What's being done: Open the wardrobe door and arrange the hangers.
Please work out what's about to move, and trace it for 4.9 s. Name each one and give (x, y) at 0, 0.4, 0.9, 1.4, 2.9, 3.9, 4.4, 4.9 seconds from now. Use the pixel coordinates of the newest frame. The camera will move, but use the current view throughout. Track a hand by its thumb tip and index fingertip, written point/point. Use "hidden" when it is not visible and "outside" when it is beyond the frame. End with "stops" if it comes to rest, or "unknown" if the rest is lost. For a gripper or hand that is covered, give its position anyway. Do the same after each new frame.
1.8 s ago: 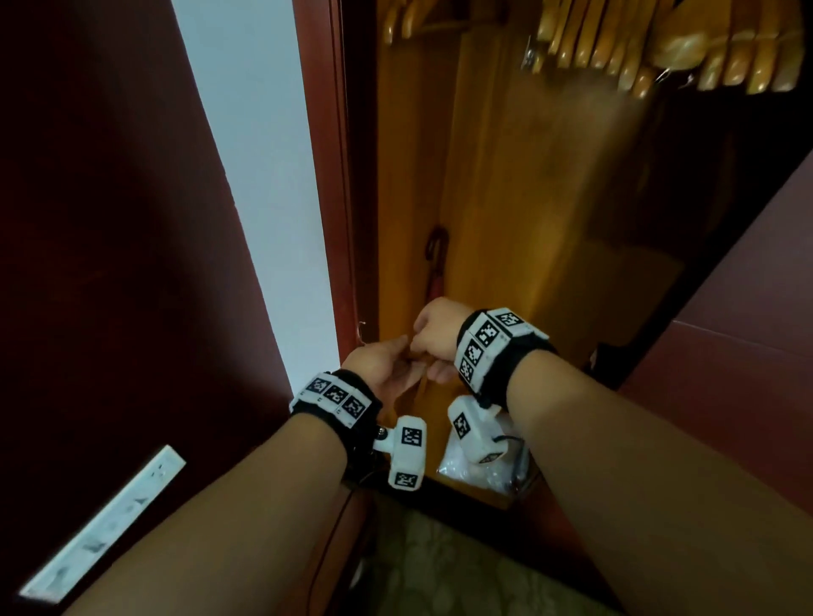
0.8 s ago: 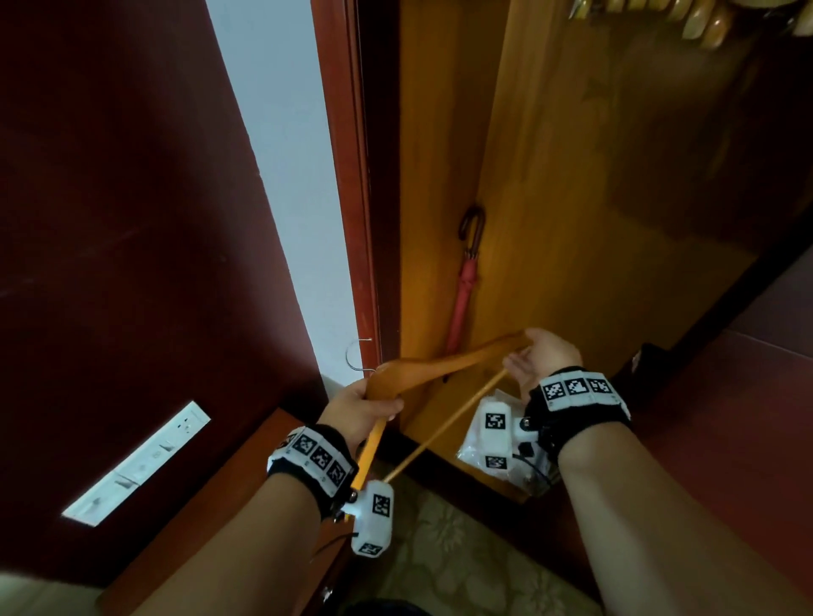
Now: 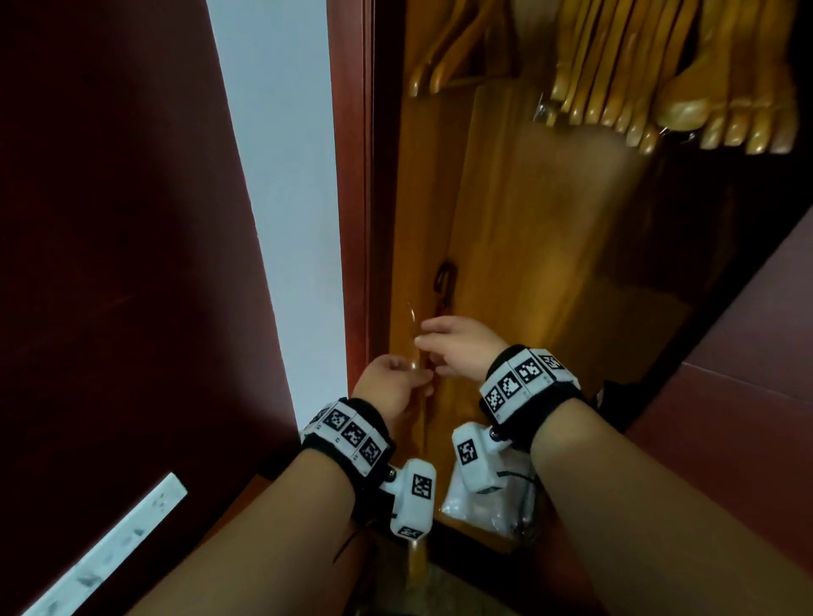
orange-brown wooden hanger with crossbar: (419, 425) (474, 283) (523, 81) (526, 55) (502, 59) (519, 29) stops
light wooden hanger with metal clips: (563, 44) (563, 44) (563, 44) (563, 44) (563, 44) (573, 26) (560, 13) (537, 92)
left hand: (435, 373)/(423, 373) (491, 224)/(485, 191) (580, 19)/outside (567, 2)/outside (525, 16)/outside (578, 44)/(565, 53) (561, 13)/(553, 30) (545, 78)/(543, 88)
right hand: (415, 334)/(418, 318) (471, 159)/(478, 136) outside outside outside outside outside (569, 47)/(566, 57)

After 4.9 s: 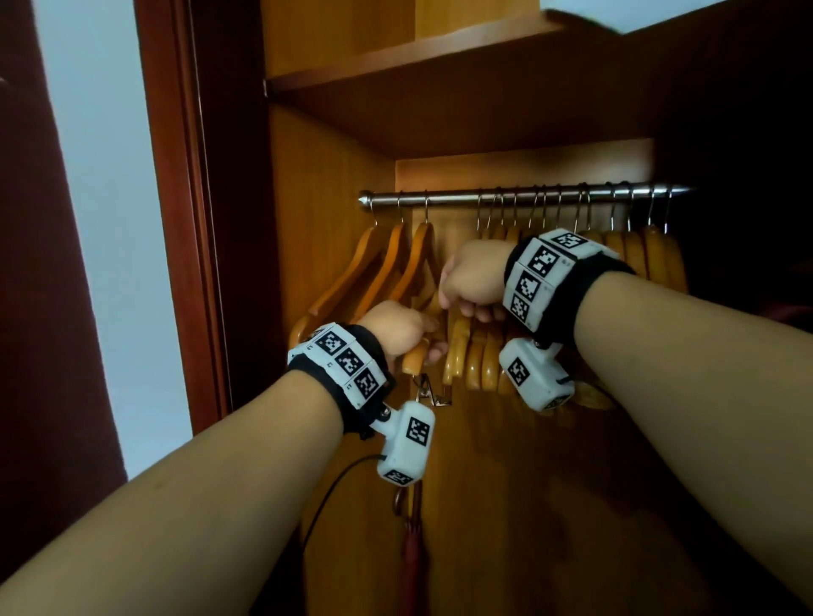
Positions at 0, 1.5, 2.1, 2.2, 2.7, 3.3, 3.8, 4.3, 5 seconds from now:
light wooden hanger with metal clips: (420, 349) outside outside outside outside outside outside (366, 610) (389, 436)
left hand: (433, 330)/(435, 336) outside outside outside outside outside outside/(334, 591) (425, 485)/(401, 433) (458, 346)/(428, 349)
right hand: (446, 305)/(451, 310) outside outside outside outside outside (254, 555)/(302, 570) (371, 392)/(396, 402) (425, 265)/(421, 283)

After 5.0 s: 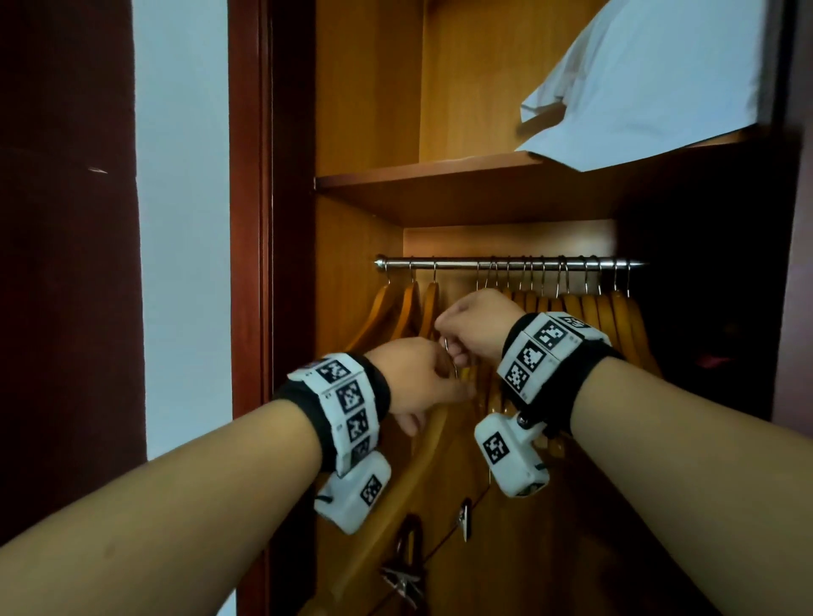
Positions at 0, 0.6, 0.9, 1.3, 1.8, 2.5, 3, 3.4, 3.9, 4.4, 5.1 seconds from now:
orange-brown wooden hanger with crossbar: (428, 311) (418, 334) (414, 348) (415, 312) (408, 317) (408, 317) (408, 317) (408, 317) (420, 326) (405, 326) (408, 329)
light wooden hanger with metal clips: (417, 464) (408, 434) (422, 442) (400, 491) (405, 453) (434, 343) (439, 333) (436, 339) (442, 348) (422, 347) (438, 348)
left hand: (473, 388)/(447, 391) (409, 324)/(404, 321) (421, 334)/(423, 321) (417, 368)/(427, 357) (413, 354)/(419, 331) (391, 272)/(395, 248) (396, 267)/(412, 248) (378, 256)/(405, 254) (380, 255)/(396, 261) (377, 258)/(391, 261) (376, 261)/(407, 259)
right hand: (444, 324)/(441, 338) (431, 307)/(430, 317) (431, 327)/(430, 336) (404, 367)/(404, 371) (411, 325)/(407, 330) (445, 248)/(445, 256) (445, 255)/(436, 253) (428, 253)/(426, 251) (428, 255)/(412, 251) (429, 259)/(415, 247) (430, 258)/(431, 257)

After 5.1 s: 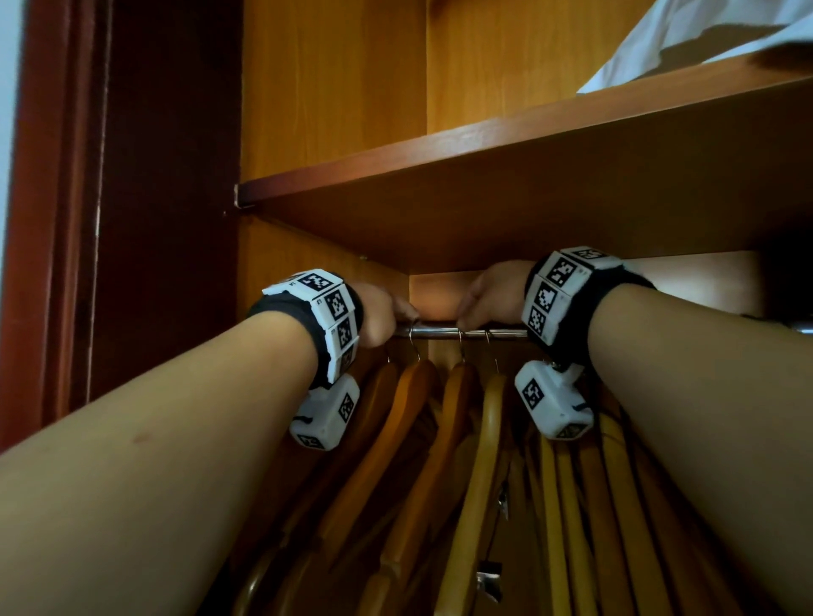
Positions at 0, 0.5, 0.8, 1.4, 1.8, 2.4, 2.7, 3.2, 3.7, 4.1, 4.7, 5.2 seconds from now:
orange-brown wooden hanger with crossbar: (428, 476) (396, 464) (415, 478) (415, 478) (415, 478) (413, 479) (412, 480) (402, 479) (395, 472) stops
light wooden hanger with metal clips: (479, 483) (459, 484) (458, 488) (474, 494) (480, 494) (450, 488) (450, 490) (449, 489) (437, 486) (435, 487) (447, 488) (433, 485)
right hand: (457, 324)/(457, 321) (457, 320)/(470, 310) (470, 327)/(478, 317) (475, 323)/(469, 313) (471, 336)/(466, 314) (469, 325)/(444, 313) (468, 326)/(439, 316) (460, 327)/(452, 310) (468, 327)/(437, 314) (469, 326)/(436, 314) (475, 327)/(451, 296) (470, 326)/(452, 298)

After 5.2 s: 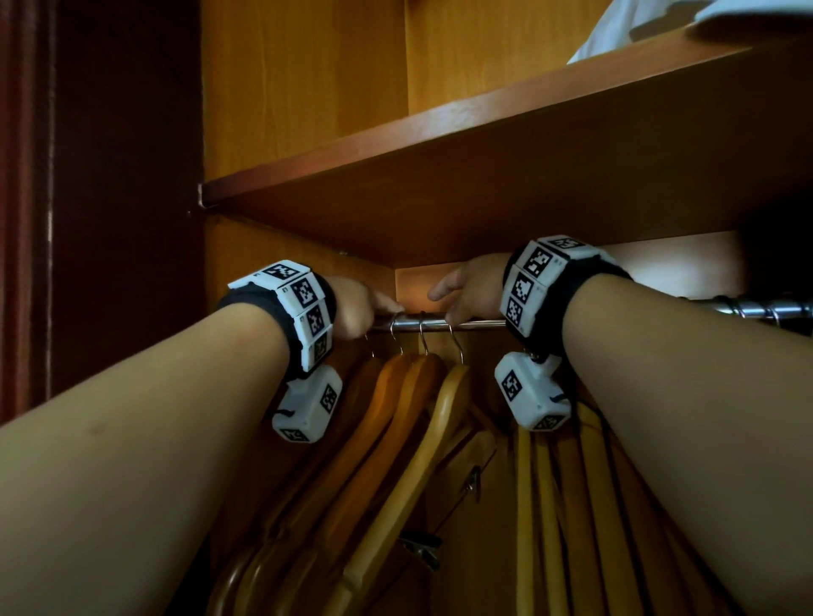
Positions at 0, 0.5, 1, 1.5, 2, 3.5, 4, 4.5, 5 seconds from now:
thin light wooden hanger: (525, 505) (525, 505) (525, 505) (525, 498) (486, 487) stops
thin light wooden hanger: (549, 505) (549, 505) (549, 505) (549, 505) (549, 505) (549, 505) (549, 505) (540, 487) (539, 484)
right hand: (448, 318)/(431, 290) (445, 315)/(429, 290) (499, 312)/(487, 300) (511, 336)/(504, 305) (493, 332)/(492, 306) (490, 329)/(484, 308) (508, 302)/(506, 298) (539, 324)/(526, 304) (526, 321)/(525, 306)

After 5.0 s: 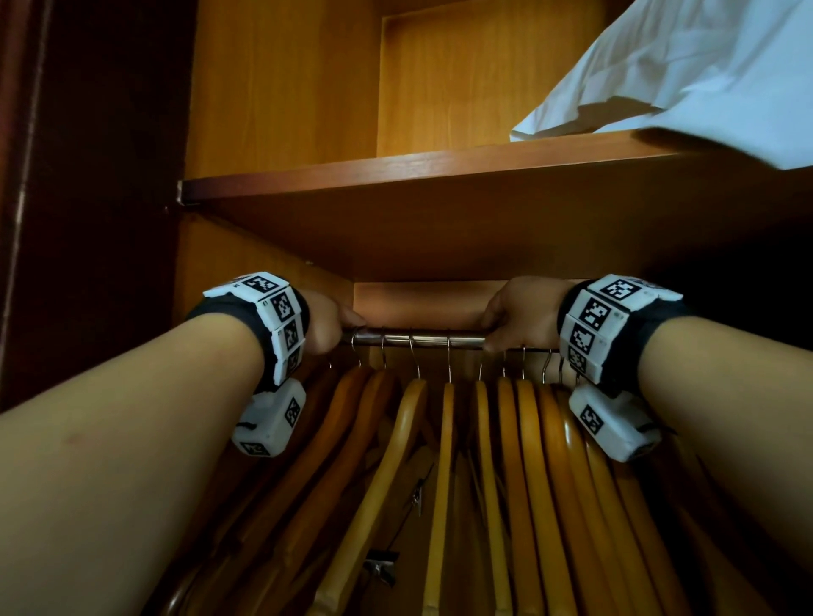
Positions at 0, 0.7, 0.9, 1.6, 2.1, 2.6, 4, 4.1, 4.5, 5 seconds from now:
thin light wooden hanger: (441, 492) (441, 492) (441, 492) (448, 496) (433, 495) (429, 493) stops
left hand: (317, 345)/(359, 322) (317, 345)/(342, 335) (317, 343)/(361, 324) (317, 346)/(360, 321) (318, 338)/(363, 321) (312, 345)/(364, 323) (324, 360)/(386, 323) stops
right hand: (481, 342)/(479, 328) (471, 343)/(469, 331) (458, 341)/(452, 319) (443, 351)/(442, 334) (420, 348)/(414, 335) (428, 351)/(400, 326) (477, 332)/(429, 323) (480, 335)/(431, 322) (486, 330)/(438, 317) (499, 317)/(470, 333)

